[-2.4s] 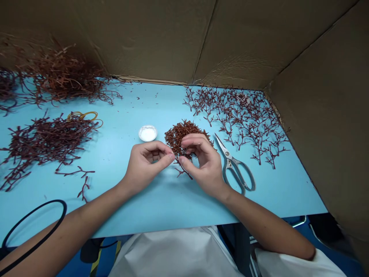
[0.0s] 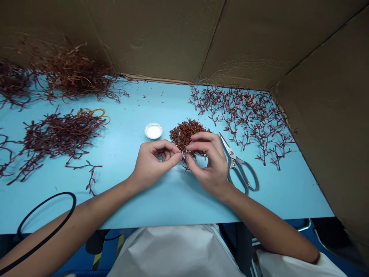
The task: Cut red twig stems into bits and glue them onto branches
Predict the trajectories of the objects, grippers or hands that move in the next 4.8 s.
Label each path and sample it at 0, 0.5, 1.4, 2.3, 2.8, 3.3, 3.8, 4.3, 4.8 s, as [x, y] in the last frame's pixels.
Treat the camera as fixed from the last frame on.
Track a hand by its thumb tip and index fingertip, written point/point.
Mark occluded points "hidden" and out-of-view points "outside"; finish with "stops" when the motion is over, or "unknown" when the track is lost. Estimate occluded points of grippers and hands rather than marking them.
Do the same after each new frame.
red forked twig branch: [185, 163] [187, 165] [189, 166] [189, 169] stops
right hand: [187, 154]/[185, 150] [200, 145]/[193, 147] [227, 134]/[217, 162] [243, 130]/[228, 161] [257, 128]/[235, 163] [260, 139]/[235, 171] [246, 136]/[228, 161] [217, 143]/[222, 151] [221, 140]/[223, 139]

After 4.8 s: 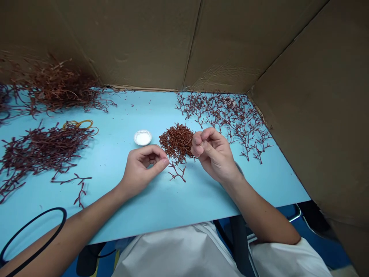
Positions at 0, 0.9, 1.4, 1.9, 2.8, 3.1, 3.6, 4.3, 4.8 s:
right hand: [200, 141]/[204, 140] [201, 145]/[203, 145] [195, 152]/[201, 156] [194, 153]/[207, 154] [193, 149]/[196, 140] [194, 149]/[192, 138] [195, 154]/[214, 162] [196, 158]/[208, 158] [196, 157]/[212, 160]

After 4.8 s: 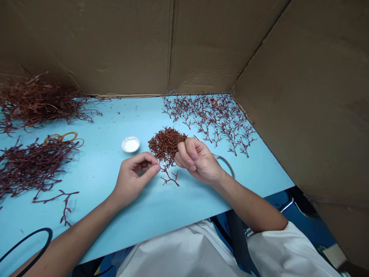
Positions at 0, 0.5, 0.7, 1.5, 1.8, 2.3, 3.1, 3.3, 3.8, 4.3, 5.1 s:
right hand: [179, 158]/[197, 159] [179, 160]/[196, 158] [184, 160]/[195, 158] [182, 158]/[193, 152] [186, 159]/[188, 152] [183, 158]/[200, 163] [184, 161]/[192, 168] [182, 161]/[195, 167] [184, 142]/[181, 150] [196, 131]/[171, 152] [186, 137]/[182, 157]

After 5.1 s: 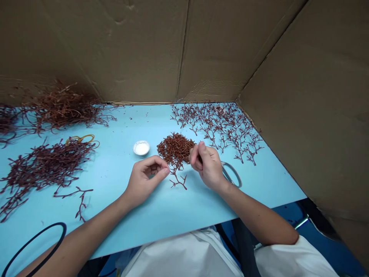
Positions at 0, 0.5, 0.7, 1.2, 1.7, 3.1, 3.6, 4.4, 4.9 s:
red forked twig branch: [178, 178] [174, 166] [174, 168] [175, 178] [175, 179] [170, 177] [170, 181] [171, 181] [173, 179]
left hand: [169, 168]/[167, 172] [160, 159]/[160, 162] [160, 158]/[159, 162] [165, 160]/[164, 166] [167, 161]/[165, 167] [167, 158]/[165, 162] [168, 159]/[167, 164] stops
right hand: [195, 142]/[190, 161] [185, 145]/[179, 155] [182, 149]/[178, 150] [182, 158]/[179, 158] [182, 156]/[181, 157] [178, 153]/[177, 155] [173, 164]/[172, 165] stops

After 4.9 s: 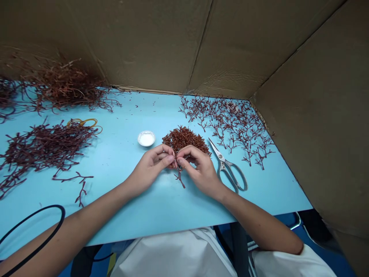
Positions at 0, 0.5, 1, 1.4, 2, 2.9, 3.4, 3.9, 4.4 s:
red forked twig branch: [179, 175] [171, 183] [177, 187] [177, 189] [182, 177] [177, 165] [179, 165] stops
left hand: [179, 155]/[174, 158] [179, 160]/[175, 158] [176, 184]/[183, 183] [173, 190]/[180, 191] [177, 178]/[185, 182] [177, 169]/[175, 170] [177, 168]/[176, 170] [179, 170]/[177, 170] [181, 171]/[177, 172]
right hand: [178, 158]/[178, 160] [180, 156]/[180, 157] [194, 145]/[194, 147] [194, 147]/[193, 148] [194, 148]/[193, 149] [183, 160]/[182, 162] [182, 162]/[180, 163] [181, 164]/[179, 168] [180, 166]/[179, 169]

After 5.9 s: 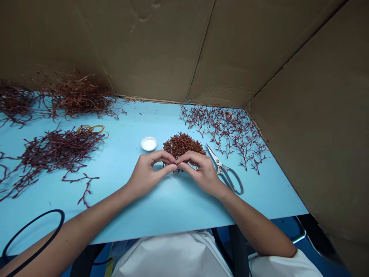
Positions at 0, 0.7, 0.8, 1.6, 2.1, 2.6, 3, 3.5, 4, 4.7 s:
red forked twig branch: [176, 167] [216, 114] [215, 115] hidden hidden hidden hidden hidden hidden hidden
thin dark red twig branch: [86, 193] [86, 193] [86, 193] [86, 193] [86, 193] [77, 203] [90, 173] [144, 141] [148, 138] [149, 138]
left hand: [177, 165]/[175, 163] [183, 140]/[190, 142] [183, 137]/[191, 140] [152, 154]/[158, 155] [71, 128]/[73, 122] [77, 139]/[87, 134] [59, 141]/[77, 140] [137, 138]/[141, 142] [141, 138]/[144, 141] [141, 140]/[143, 141]
right hand: [177, 163]/[176, 165] [218, 112]/[214, 114] [218, 112]/[215, 115] [188, 155]/[184, 157] [118, 148]/[136, 154] [84, 191]/[90, 190] [110, 176]/[111, 180] [157, 145]/[156, 142] [160, 138]/[159, 140] [162, 137]/[164, 141]

